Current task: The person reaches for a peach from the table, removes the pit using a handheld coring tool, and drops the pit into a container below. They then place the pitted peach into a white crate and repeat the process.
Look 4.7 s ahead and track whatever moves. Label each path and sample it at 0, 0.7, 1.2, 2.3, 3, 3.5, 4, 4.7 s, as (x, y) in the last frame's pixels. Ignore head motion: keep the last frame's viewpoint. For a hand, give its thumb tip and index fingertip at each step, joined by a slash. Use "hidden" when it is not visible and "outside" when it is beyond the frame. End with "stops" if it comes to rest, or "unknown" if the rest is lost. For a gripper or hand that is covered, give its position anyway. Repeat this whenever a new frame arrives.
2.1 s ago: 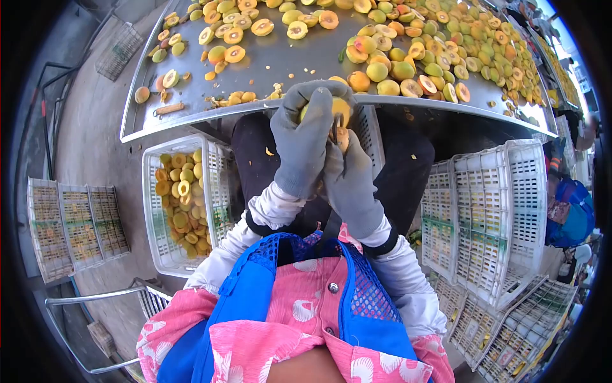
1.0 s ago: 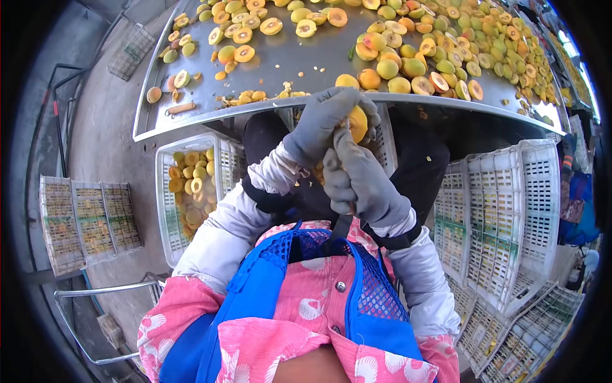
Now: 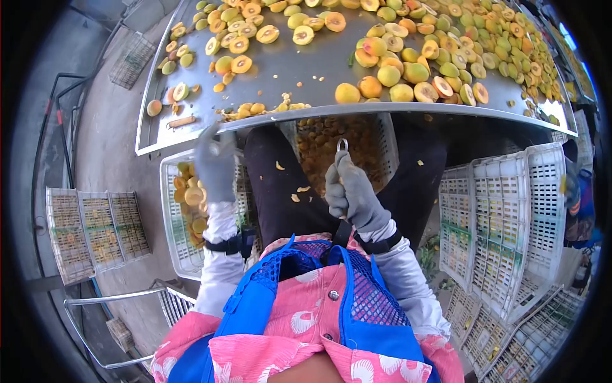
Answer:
wooden-handled coring tool: (342, 150) (377, 123) (359, 126) (337, 150) (338, 143) (342, 153) (354, 154) (374, 119)
yellow-orange peach half: (347, 94) (341, 62) (348, 112) (332, 129) (348, 133) (242, 159) hidden hidden
orange peach half: (370, 87) (370, 87) (370, 87) (370, 87) (370, 87) (370, 87) (370, 87) (358, 94)
left hand: (232, 137)/(218, 129) (348, 72)/(342, 58) (321, 84)/(346, 92) (332, 100)/(345, 110) (343, 100)/(360, 121) (233, 142)/(234, 142) (360, 94)/(356, 77) (356, 86)/(367, 80)
right hand: (346, 152)/(337, 180) (370, 126)/(365, 137) (348, 133)/(361, 138) (325, 150)/(324, 175) (338, 145)/(337, 183) (346, 153)/(338, 186) (357, 152)/(349, 176) (366, 120)/(358, 139)

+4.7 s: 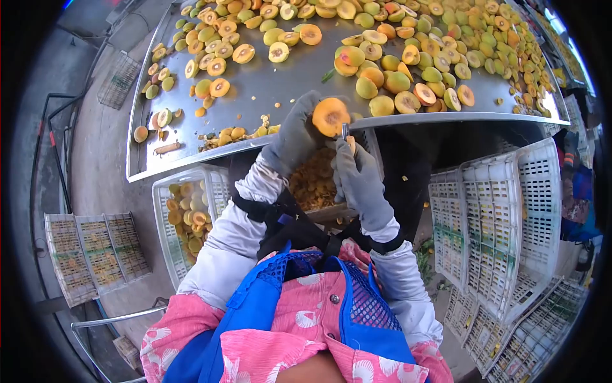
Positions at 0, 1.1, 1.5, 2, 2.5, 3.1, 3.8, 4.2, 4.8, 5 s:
wooden-handled coring tool: (349, 142) (321, 191) (376, 151) (361, 120) (329, 155) (314, 181) (316, 179) (319, 182) (312, 182) (327, 168)
red-blushed yellow peach half: (352, 56) (352, 56) (352, 56) (337, 85) (326, 131) (317, 154) (330, 158) (333, 157) hidden hidden
left hand: (328, 110)/(341, 101) (219, 177)/(219, 173) (336, 66)/(330, 45) (337, 68)/(343, 72) (300, 116)/(325, 117) (298, 134)/(323, 137) (321, 134)/(328, 150) (324, 135)/(337, 154) (192, 181)/(182, 176) (263, 117)/(259, 103)
right hand: (340, 144)/(335, 163) (331, 184)/(319, 215) (377, 155)/(365, 174) (354, 125)/(352, 134) (317, 164)/(327, 161) (303, 178)/(299, 205) (314, 176)/(307, 209) (317, 177)/(310, 211) (320, 170)/(312, 201) (335, 163)/(323, 189)

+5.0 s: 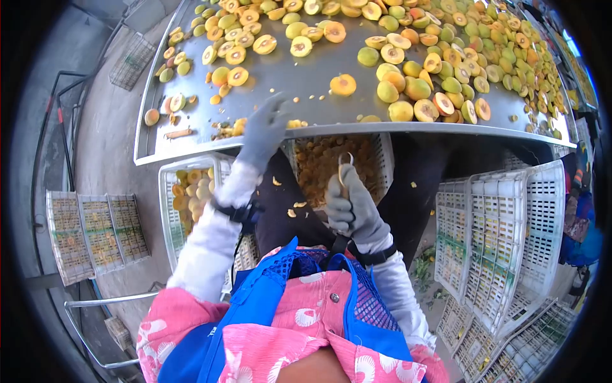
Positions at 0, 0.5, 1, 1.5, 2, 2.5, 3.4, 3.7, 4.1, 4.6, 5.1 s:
wooden-handled coring tool: (344, 169) (375, 128) (342, 163) (329, 182) (329, 190) (330, 190) (326, 190) (322, 189) (298, 190) (308, 171) (327, 153)
golden peach half: (343, 85) (350, 111) (323, 152) (318, 172) (325, 170) (330, 166) (332, 183) (326, 179) (300, 176) hidden hidden
orange peach half: (237, 77) (237, 77) (237, 77) (237, 77) (237, 77) (237, 77) (237, 77) (237, 77) (237, 77) (237, 77) (238, 62)
left hand: (282, 111)/(280, 97) (353, 101)/(353, 97) (295, 131)/(331, 120) (300, 143)/(330, 144) (317, 140)/(340, 146) (333, 144)/(337, 153) (316, 152)/(359, 168) (319, 146)/(351, 167) (278, 143)/(317, 157) (185, 159)/(178, 153) (249, 81)/(243, 71)
right hand: (353, 165)/(339, 190) (368, 125)/(356, 141) (330, 169)/(342, 170) (316, 191)/(325, 186) (316, 184)/(312, 208) (317, 185)/(315, 210) (321, 189)/(318, 225) (318, 189)/(313, 222) (293, 191)/(295, 220) (301, 175)/(310, 180) (323, 155)/(335, 156)

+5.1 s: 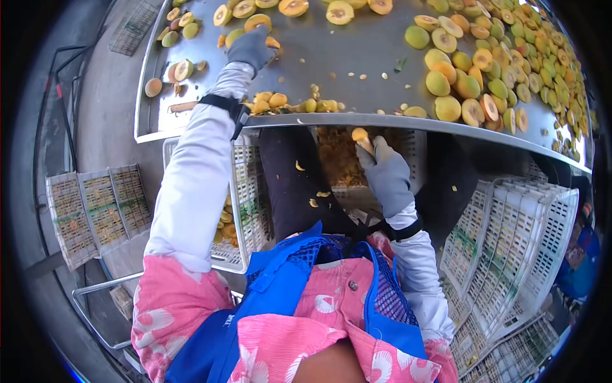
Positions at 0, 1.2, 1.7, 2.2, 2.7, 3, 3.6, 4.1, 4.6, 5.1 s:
wooden-handled coring tool: (365, 145) (377, 185) (378, 190) (380, 195) (366, 192) (372, 171) (349, 139) (400, 161) (378, 174) (363, 105)
orange peach half: (259, 25) (371, 192) (384, 191) (391, 198) hidden hidden hidden hidden hidden hidden
green-and-orange peach half: (235, 38) (235, 38) (235, 38) (235, 38) (235, 38) (236, 40) (310, 88) (359, 146) (377, 133) (278, 121)
left hand: (272, 47)/(265, 35) (345, 171)/(386, 165) (374, 172)/(396, 161) (384, 174)/(409, 178) (225, 163)/(225, 155) (237, 53)/(222, 41) (291, 73)/(320, 68) (349, 153)/(370, 139) (380, 162)/(384, 140) (268, 132)/(265, 112)
right hand: (362, 148)/(374, 149) (367, 207)/(373, 198) (363, 207)/(363, 202) (373, 222)/(368, 241) (370, 204)/(362, 231) (368, 177)/(360, 202) (337, 153)/(332, 165) (366, 185)/(381, 176) (372, 188)/(383, 177) (348, 119)/(359, 115)

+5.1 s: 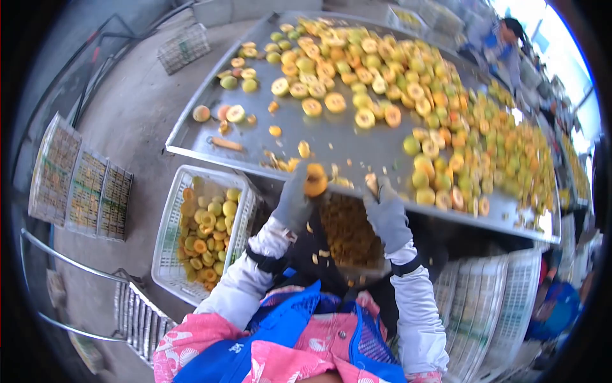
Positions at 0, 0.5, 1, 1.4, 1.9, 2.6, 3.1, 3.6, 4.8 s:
wooden-handled coring tool: (372, 183) (285, 144) stops
dark-handled metal coring tool: hidden hidden hidden (262, 53) (282, 43) (421, 256) (431, 251) (428, 226) (441, 198)
green-and-orange peach half: (315, 179) (218, 125) (220, 124) (226, 132) (223, 124) (416, 219) (438, 243) (444, 213) (451, 188)
left hand: (318, 178)/(317, 166) (232, 136)/(226, 128) (232, 137)/(223, 125) (233, 142)/(226, 129) (234, 139)/(226, 130) (394, 188)/(410, 200) (432, 215)/(435, 221) (434, 191)/(438, 199) (445, 171)/(445, 184)
right hand: (365, 187)/(371, 186) (273, 110)/(286, 106) (248, 59)/(254, 46) (257, 57)/(266, 52) (301, 48)/(298, 49) (411, 278)/(403, 270) (422, 258)/(417, 258) (423, 230)/(419, 223) (440, 200)/(429, 217)

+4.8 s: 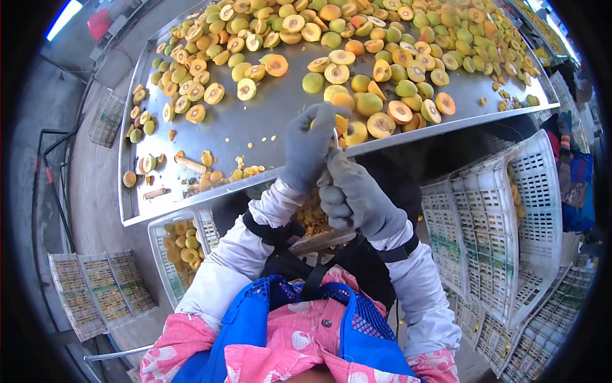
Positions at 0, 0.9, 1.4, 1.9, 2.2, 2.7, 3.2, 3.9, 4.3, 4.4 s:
dark-handled metal coring tool: (334, 146) (331, 141) (310, 210) (295, 221) (321, 205) (335, 219) (321, 188) (295, 155) (292, 168) (293, 173)
green-and-orange peach half: (339, 126) (340, 128) (278, 151) (278, 191) (269, 184) (250, 199) hidden hidden hidden hidden
pale yellow peach half: (247, 89) (247, 89) (247, 89) (247, 89) (247, 89) (247, 89) (247, 89) (272, 139) (277, 153) (282, 153)
left hand: (328, 104)/(345, 117) (328, 98)/(355, 113) (250, 133)/(291, 133) (248, 169)/(283, 163) (284, 188)/(277, 165) (248, 201)/(243, 181) (231, 108)/(216, 97) (287, 141)/(275, 115) (249, 129)/(286, 134) (262, 124)/(287, 134)
right hand: (334, 150)/(328, 181) (341, 144)/(331, 178) (312, 217)/(310, 227) (290, 231)/(301, 236) (307, 218)/(311, 221) (321, 226)/(322, 232) (316, 195)/(313, 200) (280, 165)/(289, 167) (283, 178)/(289, 173) (281, 180)/(284, 176)

